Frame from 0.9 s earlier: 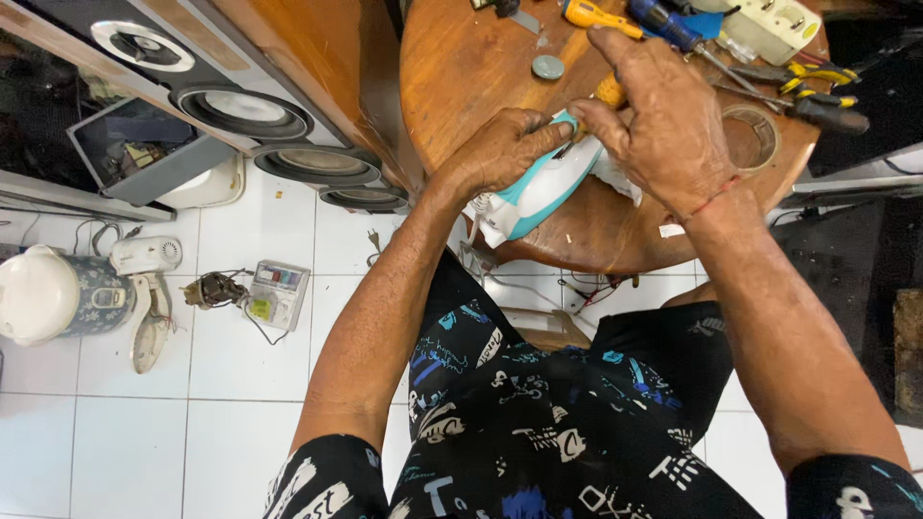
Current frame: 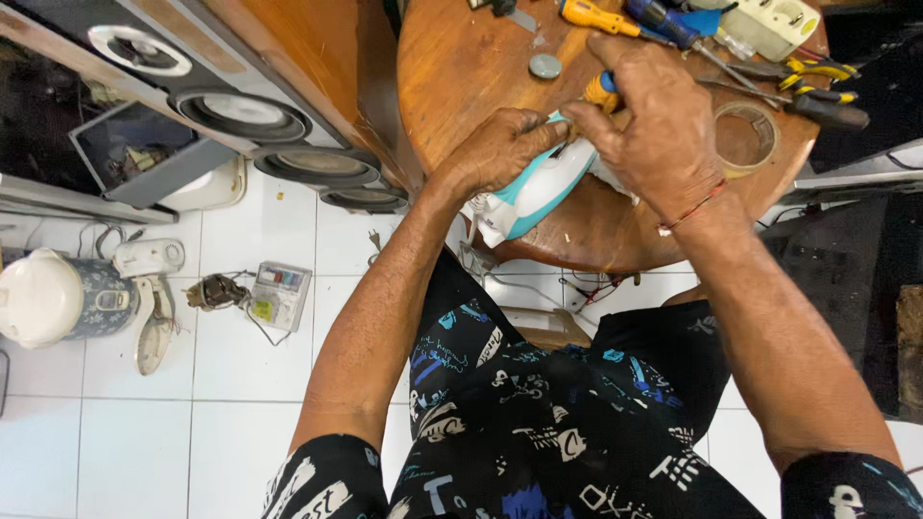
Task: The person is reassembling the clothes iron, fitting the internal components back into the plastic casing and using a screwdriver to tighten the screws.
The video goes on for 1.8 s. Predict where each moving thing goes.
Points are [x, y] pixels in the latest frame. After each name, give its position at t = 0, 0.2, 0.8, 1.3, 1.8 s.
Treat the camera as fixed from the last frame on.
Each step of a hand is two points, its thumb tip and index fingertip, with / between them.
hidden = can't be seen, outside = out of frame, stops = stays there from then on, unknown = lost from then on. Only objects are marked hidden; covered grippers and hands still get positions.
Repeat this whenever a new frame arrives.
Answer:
right hand: [570, 119]/[592, 43] [590, 118]/[609, 27] [574, 123]/[588, 46] [588, 116]/[598, 42] [589, 110]/[609, 46]

